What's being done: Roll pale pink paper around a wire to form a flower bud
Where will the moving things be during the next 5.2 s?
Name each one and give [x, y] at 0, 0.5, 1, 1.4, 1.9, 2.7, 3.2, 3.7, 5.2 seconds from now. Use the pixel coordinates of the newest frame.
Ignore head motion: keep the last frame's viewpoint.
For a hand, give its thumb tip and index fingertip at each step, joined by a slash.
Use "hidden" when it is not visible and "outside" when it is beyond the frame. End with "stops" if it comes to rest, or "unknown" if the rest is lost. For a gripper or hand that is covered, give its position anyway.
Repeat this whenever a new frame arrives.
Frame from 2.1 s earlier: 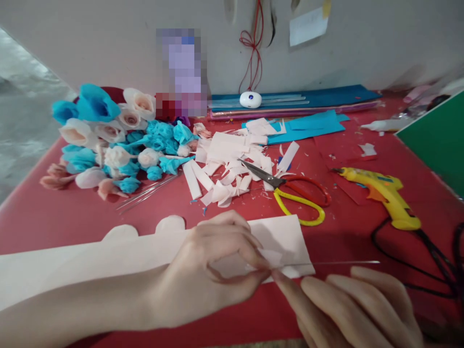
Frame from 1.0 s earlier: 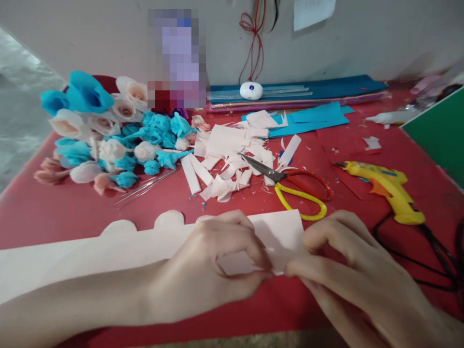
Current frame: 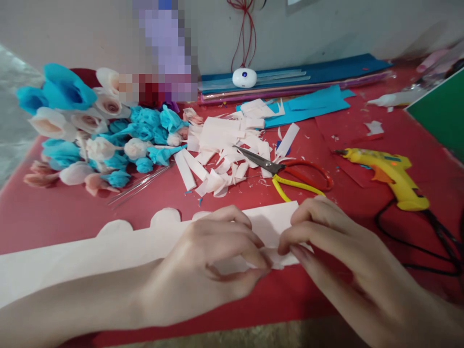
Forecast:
pale pink paper bud on a wire stem: [273, 257] [274, 257] [265, 247] [263, 244] [258, 241] [254, 241] [252, 241] [249, 242] [253, 238]
left hand: [261, 260]/[266, 277] [262, 262]/[272, 271] [261, 255]/[262, 230] [265, 255]/[280, 247] [264, 252]/[275, 245] [265, 249]/[269, 243] [269, 253]/[279, 247] [267, 257]/[276, 248] [265, 248]/[273, 243]
right hand: [307, 252]/[289, 251] [285, 268]/[281, 254] [277, 254]/[273, 255] [274, 251]/[270, 253] [271, 251]/[266, 250] [271, 250]/[267, 253] [267, 255]/[262, 260] [267, 254]/[260, 258] [268, 248]/[268, 258]

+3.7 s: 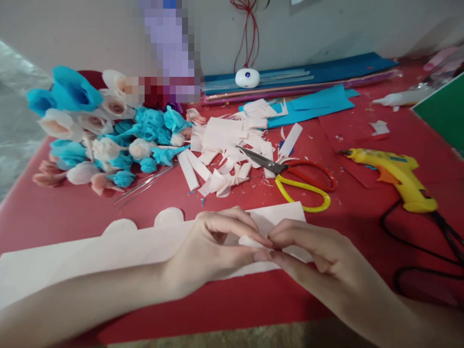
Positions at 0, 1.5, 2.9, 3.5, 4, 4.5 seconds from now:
pale pink paper bud on a wire stem: [253, 243] [257, 239] [256, 237] [252, 234] [250, 228] [250, 229]
left hand: [271, 258]/[280, 248] [269, 248]/[277, 244] [267, 247]/[274, 242] [265, 246]/[272, 240] [262, 238]/[266, 235] [260, 237]/[265, 236]
right hand: [271, 254]/[264, 258] [273, 248]/[273, 259] [274, 247]/[267, 253] [274, 233]/[272, 241] [304, 177]/[301, 180] [310, 167]/[295, 172]

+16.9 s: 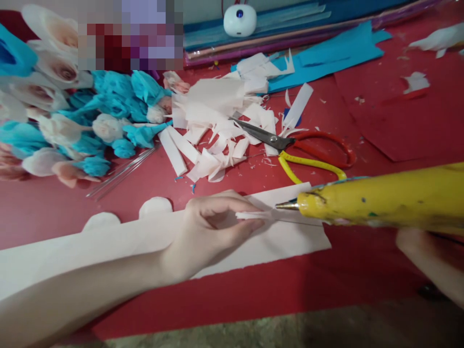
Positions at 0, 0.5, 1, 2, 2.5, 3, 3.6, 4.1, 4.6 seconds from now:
pale pink paper bud on a wire stem: [254, 216] [253, 215] [254, 218] [252, 221] [252, 219] [250, 223] [252, 235] [255, 249] [258, 256]
left hand: [264, 222]/[274, 218] [262, 221]/[272, 220] [263, 222]/[270, 223] [263, 230]/[265, 228] [263, 226]/[271, 224] [263, 234]/[271, 224] [261, 248]/[274, 238] [263, 267]/[275, 255] [263, 273]/[283, 267]

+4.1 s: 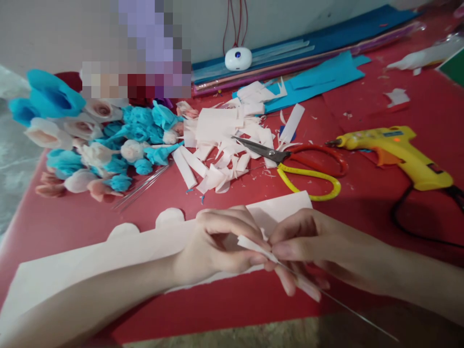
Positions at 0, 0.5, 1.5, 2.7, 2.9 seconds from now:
left hand: [265, 266]/[274, 253] [265, 271]/[281, 263] [266, 252]/[275, 253] [268, 257]/[279, 264] [269, 265]/[278, 269]
right hand: [272, 249]/[281, 276] [271, 264]/[275, 283] [270, 252]/[271, 275] [270, 253]/[275, 283] [272, 261]/[281, 292]

